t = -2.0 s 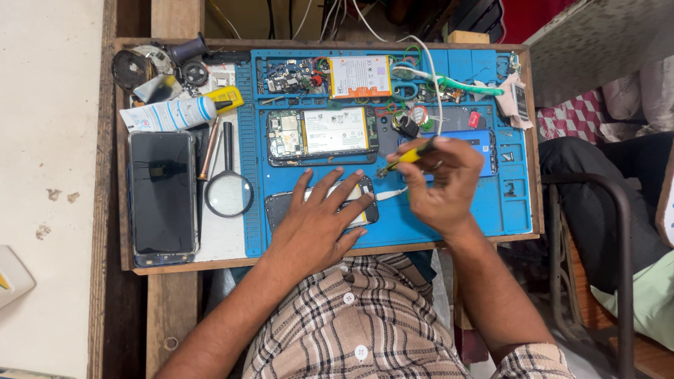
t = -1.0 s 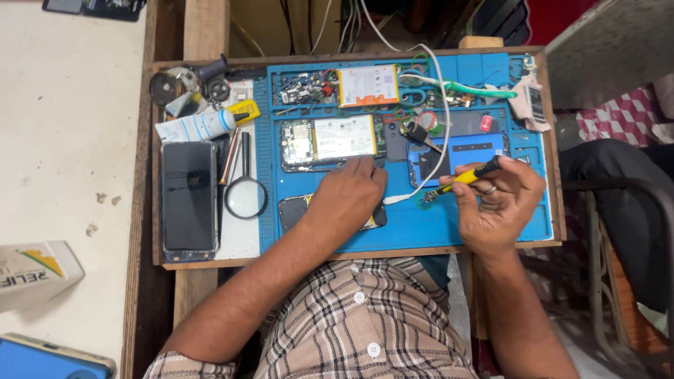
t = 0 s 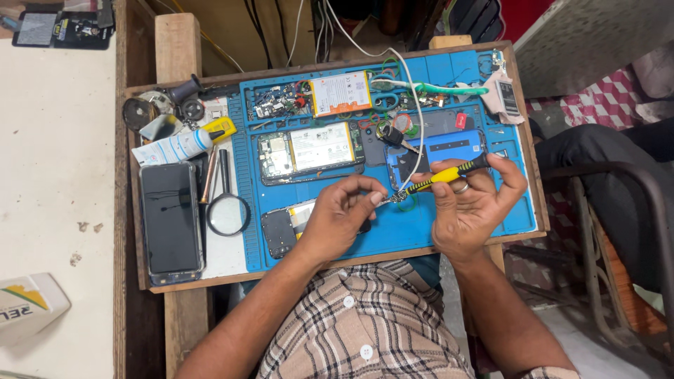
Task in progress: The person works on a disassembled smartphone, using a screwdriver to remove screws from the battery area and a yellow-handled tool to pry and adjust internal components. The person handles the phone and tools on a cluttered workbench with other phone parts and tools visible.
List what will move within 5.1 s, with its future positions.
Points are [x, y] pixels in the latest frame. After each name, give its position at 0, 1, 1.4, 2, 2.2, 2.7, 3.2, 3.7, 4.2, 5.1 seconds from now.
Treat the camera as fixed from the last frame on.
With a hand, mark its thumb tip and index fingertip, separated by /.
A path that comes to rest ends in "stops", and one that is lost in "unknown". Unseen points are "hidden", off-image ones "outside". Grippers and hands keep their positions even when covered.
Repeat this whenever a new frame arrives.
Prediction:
yellow and black screwdriver: [445, 176] [491, 149] [474, 153] [481, 167] [475, 171] [462, 172] [464, 185] [434, 208] [439, 199] [439, 180]
right hand: [437, 183]/[488, 160] [485, 152]/[534, 139] [469, 155]/[508, 134] [482, 173]/[528, 143] [476, 176]/[519, 146] [462, 177]/[502, 147] [463, 189]/[508, 165] [426, 210]/[471, 206] [431, 206]/[479, 197] [421, 191]/[484, 171]

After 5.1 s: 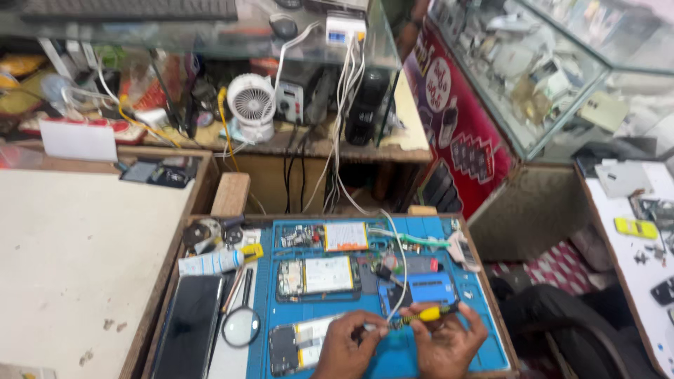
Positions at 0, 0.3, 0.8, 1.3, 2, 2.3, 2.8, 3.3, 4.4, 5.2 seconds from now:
yellow and black screwdriver: [428, 314] [431, 316] [427, 320] [437, 315] [439, 321] [405, 333] [411, 324] [394, 320] [379, 328] [393, 326]
left hand: [384, 336]/[384, 332] [383, 338]/[383, 336] [385, 341]/[384, 336] [346, 361]/[339, 317] [369, 333]/[373, 295] outside/[361, 339] [353, 375]/[363, 344] [355, 371]/[364, 340] [356, 377]/[365, 347] [158, 364]/[127, 325]
right hand: [415, 323]/[461, 307] [414, 328]/[461, 307] [411, 330]/[456, 306] [421, 323]/[464, 300] [422, 329]/[465, 312] [394, 341]/[426, 324] [399, 329]/[433, 313] [384, 328]/[411, 313] [366, 339]/[387, 317] [372, 327]/[371, 310]

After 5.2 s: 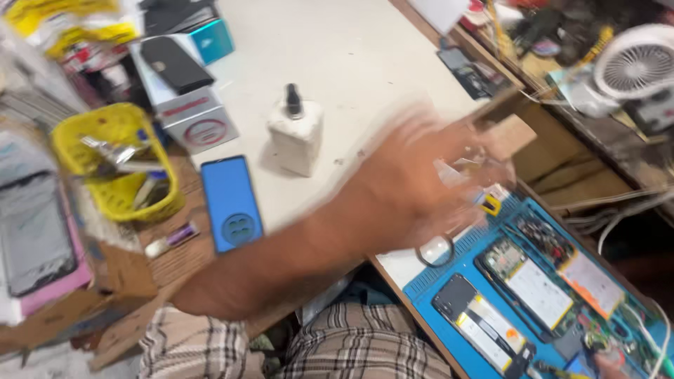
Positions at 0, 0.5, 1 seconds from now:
yellow and black screwdriver: outside outside [510, 346]
left hand: [452, 222]/[478, 178] [203, 29]/[192, 13] [265, 39]/outside
right hand: [543, 353]/[565, 344] [546, 349]/[585, 353] [507, 352]/[542, 354]

